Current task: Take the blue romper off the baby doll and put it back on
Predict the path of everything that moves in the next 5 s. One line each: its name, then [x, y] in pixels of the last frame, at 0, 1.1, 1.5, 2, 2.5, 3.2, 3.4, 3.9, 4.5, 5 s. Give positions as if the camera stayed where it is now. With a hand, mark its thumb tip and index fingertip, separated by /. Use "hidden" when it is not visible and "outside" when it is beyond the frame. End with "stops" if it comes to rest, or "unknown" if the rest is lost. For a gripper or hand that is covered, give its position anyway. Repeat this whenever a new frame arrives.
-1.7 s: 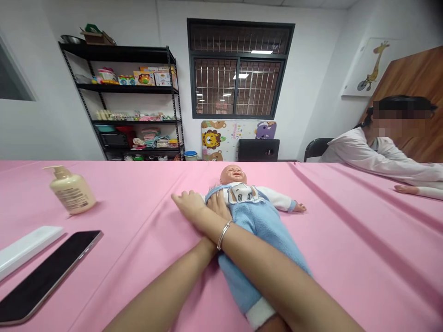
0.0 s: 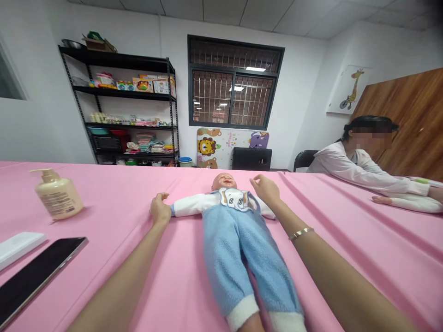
baby doll in white top: [234, 218] [226, 216] [225, 221] [227, 220] [228, 222] [227, 222] [227, 223] [227, 224] [225, 212] [227, 211]
blue romper: [240, 242] [229, 244] [233, 251] [234, 252] [236, 252] [235, 254] [235, 253] [230, 249] [228, 227] [229, 226]
left hand: [167, 204]/[169, 196] [243, 205]/[247, 203] [252, 203]/[257, 195] [258, 207]/[263, 198] [250, 211]/[250, 207] [265, 225]/[264, 225] [262, 223]/[264, 216] [209, 206]/[207, 212] [204, 202]/[199, 208] [197, 200]/[200, 204]

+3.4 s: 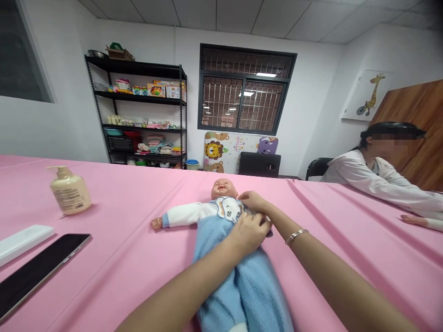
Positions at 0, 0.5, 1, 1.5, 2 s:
baby doll in white top: [230, 231] [229, 231] [228, 219] [230, 218] [227, 220]
blue romper: [237, 263] [231, 258] [231, 235] [232, 233] [228, 236]
left hand: [268, 234]/[270, 226] [212, 211]/[210, 217] [207, 207]/[202, 213] [200, 204]/[203, 208] [205, 205]/[202, 211]
right hand: [241, 204]/[238, 203] [264, 213]/[263, 209] [252, 206]/[256, 212] [215, 298]/[220, 302] [228, 262]/[234, 264]

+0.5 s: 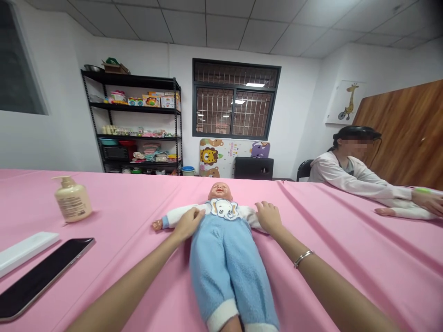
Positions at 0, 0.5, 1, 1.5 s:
baby doll in white top: [224, 229] [222, 218] stops
blue romper: [226, 254] [226, 234] [227, 231] [223, 234]
left hand: [207, 211]/[205, 216] [203, 208]/[199, 214] [197, 205]/[199, 209] [201, 207]/[199, 213]
right hand: [254, 211]/[253, 208] [244, 205]/[248, 211] [210, 282]/[215, 285] [222, 254]/[227, 255]

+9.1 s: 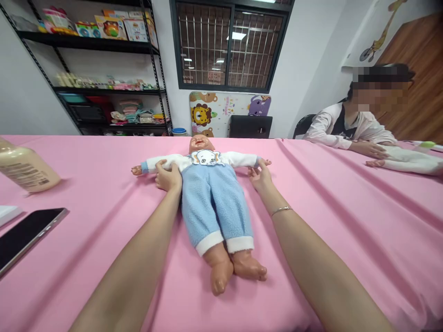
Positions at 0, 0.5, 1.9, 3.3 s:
left hand: [173, 165]/[166, 163] [182, 171]/[181, 173] [198, 169]/[197, 171] [195, 170]/[194, 177]
right hand: [256, 160]/[257, 160] [264, 170]/[277, 166] [196, 230]/[207, 218] [185, 261]/[192, 256]

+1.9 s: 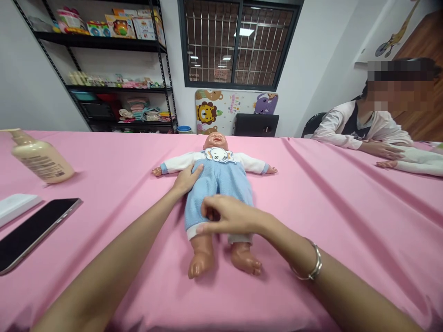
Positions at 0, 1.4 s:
right hand: [200, 221]/[210, 211] [189, 250]/[195, 245]

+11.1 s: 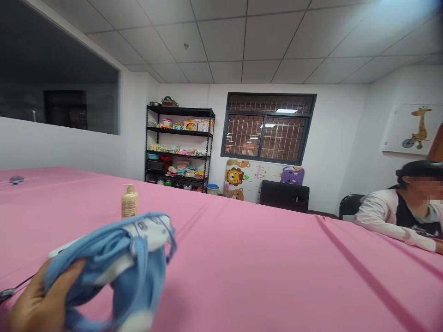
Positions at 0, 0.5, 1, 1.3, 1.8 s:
baby doll in white top: hidden hidden [287, 329] [269, 287] [259, 252]

